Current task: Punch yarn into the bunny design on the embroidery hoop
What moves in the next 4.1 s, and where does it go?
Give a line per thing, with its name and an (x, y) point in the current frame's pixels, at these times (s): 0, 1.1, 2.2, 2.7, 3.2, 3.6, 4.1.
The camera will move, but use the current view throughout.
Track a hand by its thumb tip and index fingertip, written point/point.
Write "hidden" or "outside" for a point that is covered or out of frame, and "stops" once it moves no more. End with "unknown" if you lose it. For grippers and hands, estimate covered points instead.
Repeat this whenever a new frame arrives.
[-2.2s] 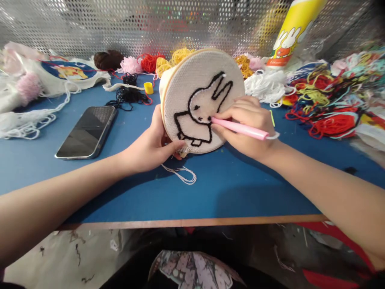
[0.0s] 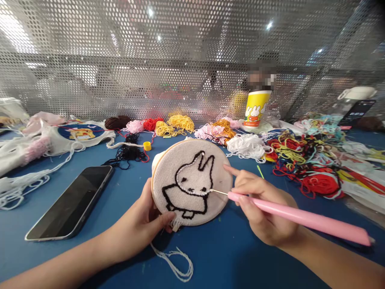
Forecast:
embroidery hoop with bunny design: (192, 182) (190, 184) (193, 184) (193, 185) (193, 186) (193, 187) (197, 190)
pink punch needle: (295, 215) (264, 225) (280, 243) (304, 249) (295, 241) (273, 248) (272, 247)
left hand: (175, 211)/(171, 183) (172, 211)/(168, 177) (176, 209)/(172, 178) (174, 209)/(172, 181) (176, 209)/(169, 176) (176, 215)/(171, 183) (172, 221)/(176, 182)
right hand: (238, 199)/(234, 201) (221, 196)/(218, 199) (226, 200)/(226, 206) (235, 202)/(234, 208) (233, 201)/(232, 207) (225, 203)/(224, 211) (224, 204)/(227, 211)

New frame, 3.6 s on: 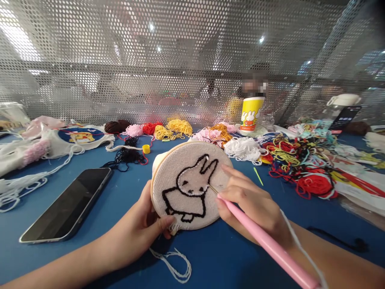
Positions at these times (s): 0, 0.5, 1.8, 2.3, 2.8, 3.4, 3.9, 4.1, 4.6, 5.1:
pink punch needle: (266, 241) (266, 240) (295, 222) (256, 226) (238, 224) (284, 212) (296, 212) (298, 214) (263, 224) (261, 220)
left hand: (174, 213)/(169, 183) (171, 220)/(174, 181) (174, 212)/(165, 180) (173, 217)/(166, 178) (171, 222)/(174, 183) (173, 210)/(166, 174) (175, 209)/(169, 176) (174, 210)/(169, 177) (175, 211)/(171, 179) (173, 217)/(172, 174)
right hand: (221, 200)/(220, 207) (221, 201)/(223, 208) (233, 198)/(236, 200) (222, 193)/(219, 200) (221, 195)/(209, 188) (230, 194)/(227, 195) (235, 195)/(231, 195) (237, 193)/(232, 193) (222, 195)/(218, 200) (220, 193)/(218, 198)

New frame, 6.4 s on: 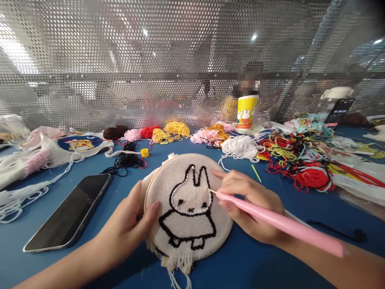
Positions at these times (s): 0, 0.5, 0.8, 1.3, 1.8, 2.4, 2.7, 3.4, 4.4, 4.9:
embroidery hoop with bunny design: (189, 206) (189, 207) (188, 207) (187, 208) (188, 209) (200, 208) (202, 208) (203, 208) (200, 209) (199, 210)
pink punch needle: (277, 221) (292, 199) (287, 201) (271, 231) (245, 224) (249, 211) (288, 207) (306, 208) (269, 218) (283, 237)
right hand: (221, 202)/(218, 200) (231, 193)/(232, 195) (227, 194)/(228, 195) (216, 204)/(220, 213) (214, 199)/(205, 197) (215, 191)/(214, 191) (229, 192)/(226, 192) (244, 194)/(233, 195) (222, 191)/(218, 194) (220, 199)/(222, 202)

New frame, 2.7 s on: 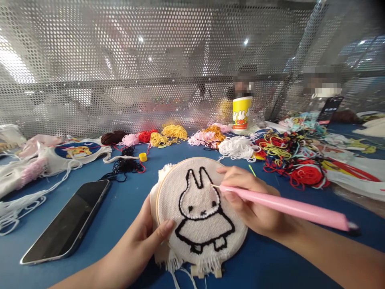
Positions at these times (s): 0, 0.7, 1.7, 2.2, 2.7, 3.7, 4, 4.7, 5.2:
embroidery hoop with bunny design: (201, 210) (202, 210) (199, 211) (198, 212) (200, 214) (154, 151) (162, 152) (167, 160) (168, 162)
pink punch needle: (282, 205) (297, 205) (264, 217) (278, 234) (271, 210) (185, 165) (190, 157) (189, 167) (211, 151)
left hand: (173, 214)/(166, 182) (173, 217)/(165, 182) (172, 216)/(164, 181) (169, 231)/(167, 189) (169, 234)/(168, 186) (154, 125)/(154, 129) (157, 124)/(159, 139) (163, 141)/(157, 147) (162, 142)/(157, 147)
right hand: (226, 193)/(223, 193) (240, 194)/(230, 196) (219, 192)/(216, 195) (217, 200)/(220, 203) (218, 189)/(218, 195) (174, 144)/(170, 148) (180, 142)/(172, 144) (177, 151)/(176, 156) (185, 144)/(184, 148)

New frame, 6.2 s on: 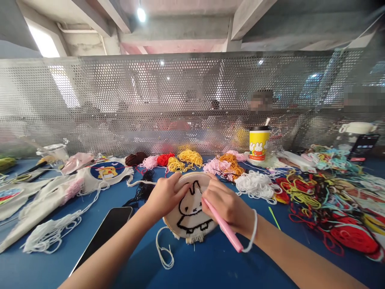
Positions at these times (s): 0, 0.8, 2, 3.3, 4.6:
pink punch needle: (223, 224) (217, 215) (222, 225) (209, 220) (237, 237)
right hand: (205, 196)/(207, 207) (204, 194)/(201, 200) (205, 197)/(208, 208) (203, 194)/(202, 199) (208, 199)/(213, 212)

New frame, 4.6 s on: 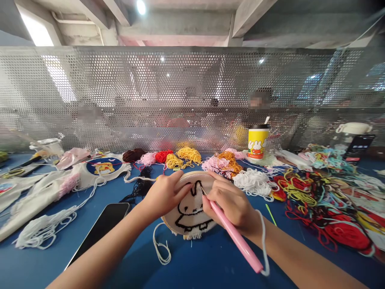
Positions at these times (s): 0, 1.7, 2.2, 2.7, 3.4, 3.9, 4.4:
embroidery hoop with bunny design: (190, 204) (199, 206) (191, 207) (190, 207) (184, 212) stops
pink punch needle: (235, 234) (213, 219) (214, 226) (221, 235) (212, 234) (245, 242) (236, 240)
left hand: (190, 185)/(182, 189) (185, 221)/(189, 177) unknown
right hand: (206, 196)/(211, 209) (204, 191)/(200, 196) (201, 193)/(201, 196) (200, 201)/(197, 204) (198, 204)/(193, 206) (209, 211)/(208, 217) (205, 208)/(203, 215)

